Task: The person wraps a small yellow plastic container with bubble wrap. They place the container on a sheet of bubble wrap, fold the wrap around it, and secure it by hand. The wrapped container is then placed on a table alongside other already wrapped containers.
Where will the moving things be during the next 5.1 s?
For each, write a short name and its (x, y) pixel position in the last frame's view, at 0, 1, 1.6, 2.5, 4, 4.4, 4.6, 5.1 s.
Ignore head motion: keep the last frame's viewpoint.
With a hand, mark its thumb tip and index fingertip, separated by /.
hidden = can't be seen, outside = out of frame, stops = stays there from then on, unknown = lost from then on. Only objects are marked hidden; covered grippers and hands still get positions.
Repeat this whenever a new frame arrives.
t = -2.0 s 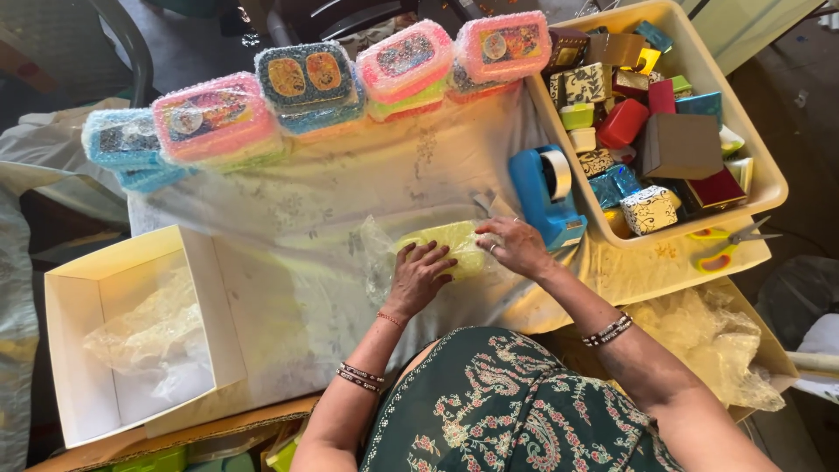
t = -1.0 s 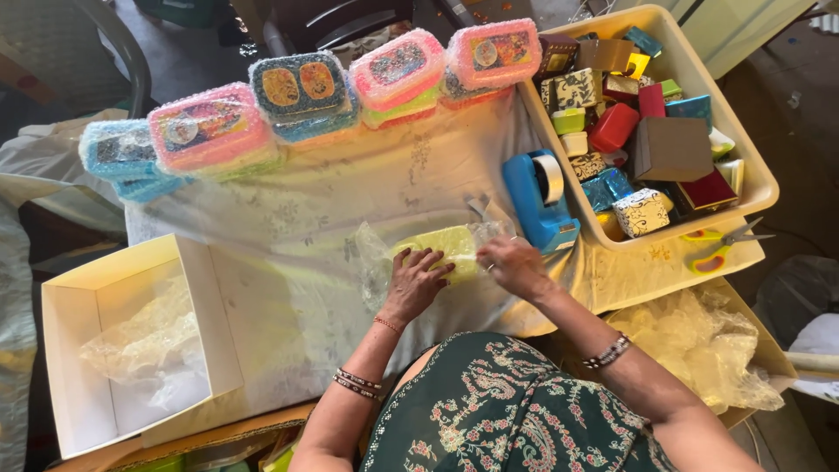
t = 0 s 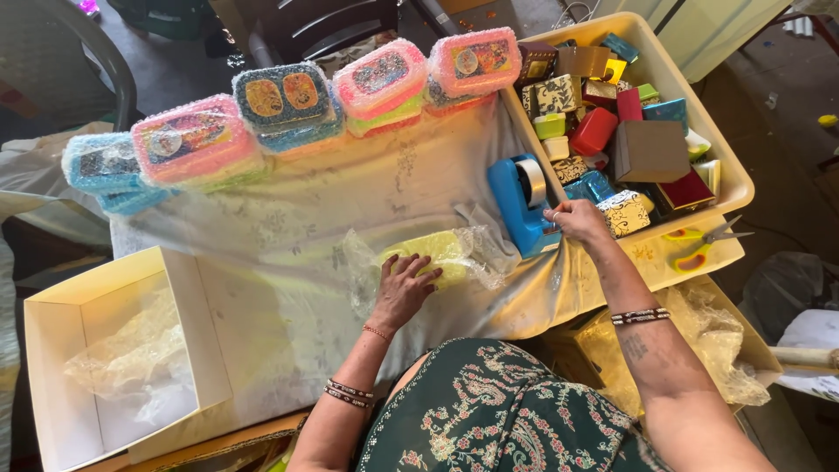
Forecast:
left hand: (433, 289)/(439, 271) (433, 288)/(438, 272) (434, 288)/(439, 270) (432, 287)/(431, 264) (421, 293)/(407, 234) (406, 276)/(399, 265) (413, 267)/(403, 262) (399, 277)/(391, 258)
right hand: (544, 213)/(553, 223) (557, 245)/(554, 256) (560, 246)/(562, 251) (440, 258)/(443, 269) (447, 282)/(434, 265) (459, 275)/(438, 263) (463, 248)/(446, 237) (420, 282)/(406, 257)

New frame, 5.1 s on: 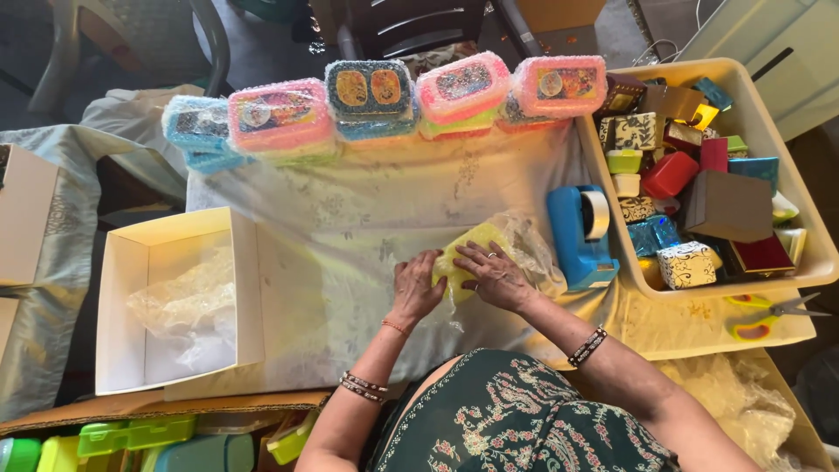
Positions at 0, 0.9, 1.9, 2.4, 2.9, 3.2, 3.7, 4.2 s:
left hand: (445, 278)/(441, 258) (448, 291)/(444, 288) (455, 278)/(450, 273) (452, 278)/(447, 262) (450, 276)/(450, 269) stops
right hand: (464, 288)/(455, 261) (464, 286)/(453, 264) (479, 257)/(475, 248) (467, 278)/(461, 267) (510, 277)/(507, 268) (568, 281)/(565, 274) (617, 264)/(614, 259) (591, 245)/(588, 258)

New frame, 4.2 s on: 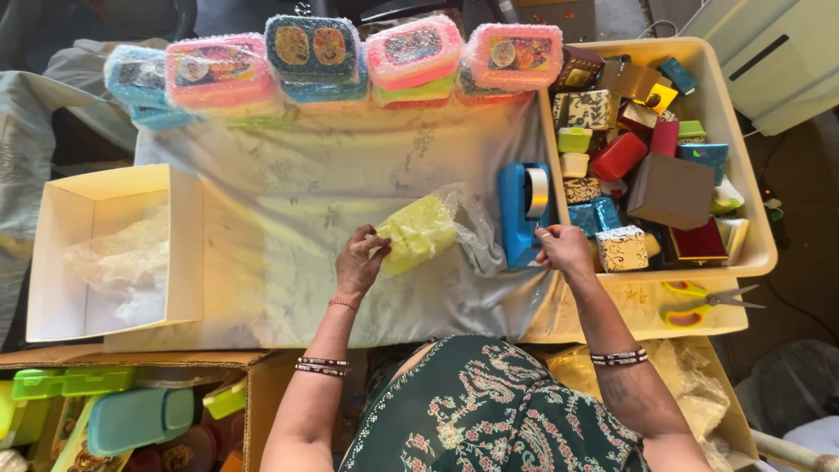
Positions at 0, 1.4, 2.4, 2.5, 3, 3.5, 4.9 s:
left hand: (389, 250)/(388, 244) (389, 248)/(389, 244) (385, 245)/(374, 231) (384, 246)/(378, 229) (385, 247)/(384, 236) (385, 246)/(383, 234) (381, 246)/(356, 224)
right hand: (537, 228)/(534, 241) (546, 263)/(544, 273) (383, 230)/(391, 246) (385, 230)/(393, 245) (399, 238)/(399, 251) (423, 257)/(418, 264) (445, 263)/(449, 256)

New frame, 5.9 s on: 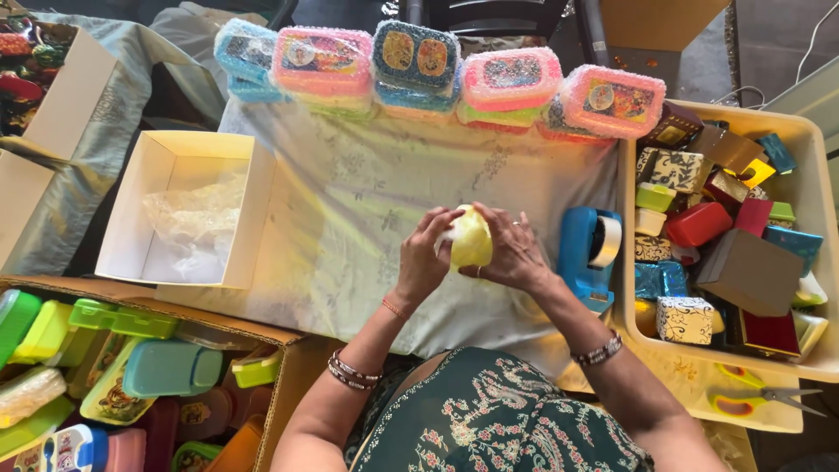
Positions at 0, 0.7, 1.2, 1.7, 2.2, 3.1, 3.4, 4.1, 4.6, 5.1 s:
yellow plastic container in bubble wrap: (471, 241) (473, 250) (472, 251) (472, 251) (478, 257) (480, 270) (475, 270) (479, 262) stops
left hand: (449, 238)/(457, 208) (462, 247)/(459, 222) (466, 243)/(443, 218) (472, 246)/(450, 218) (489, 254)/(458, 208) (484, 257)/(481, 249) (472, 259)/(481, 248) (474, 266)/(482, 254) (463, 257)/(476, 256) (479, 267)/(479, 257)
right hand: (464, 280)/(473, 207) (492, 249)/(503, 220) (489, 252)/(499, 243) (484, 248)/(488, 240) (479, 251)/(491, 231) (494, 269)/(483, 255) (478, 279)/(483, 254) (489, 269)/(488, 261) stops

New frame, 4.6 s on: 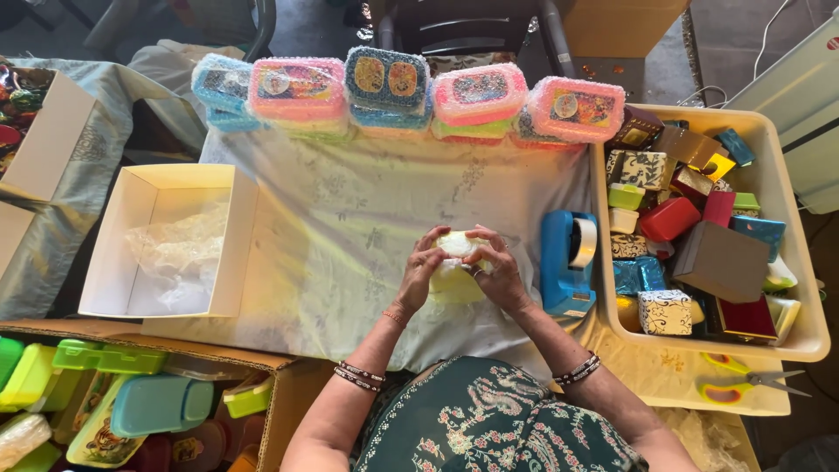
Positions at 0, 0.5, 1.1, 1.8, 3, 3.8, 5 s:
left hand: (443, 260)/(455, 259) (459, 269)/(459, 259) (464, 275)/(444, 235) (458, 265)/(436, 230) stops
right hand: (468, 268)/(470, 262) (463, 267)/(468, 261) (480, 281)/(479, 273) (595, 283)/(597, 282) (584, 307)/(582, 325) (556, 310)/(547, 320) (464, 262)/(459, 278)

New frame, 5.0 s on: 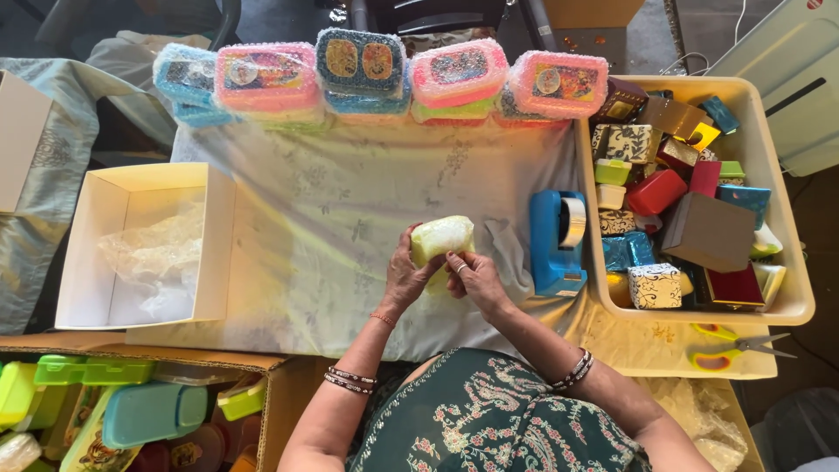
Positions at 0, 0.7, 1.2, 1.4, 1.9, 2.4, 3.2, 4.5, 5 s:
yellow plastic container in bubble wrap: (443, 249) (440, 251) (441, 250) (439, 249) (423, 246) (423, 239) (447, 273) stops
left hand: (447, 256)/(419, 224) (451, 256)/(417, 232) (449, 251)/(416, 236) (446, 248)/(414, 234) (384, 232)/(387, 232) (371, 246)/(396, 237) (434, 264)/(424, 234) (459, 278)/(426, 241) (463, 279)/(409, 229)
right hand: (452, 253)/(448, 270) (449, 257)/(450, 272) (446, 257)/(456, 270) (448, 260)/(460, 275) (483, 268)/(479, 274) (453, 296)/(454, 282) (463, 286)/(467, 240) (464, 261)/(472, 240) (453, 263)/(467, 240)

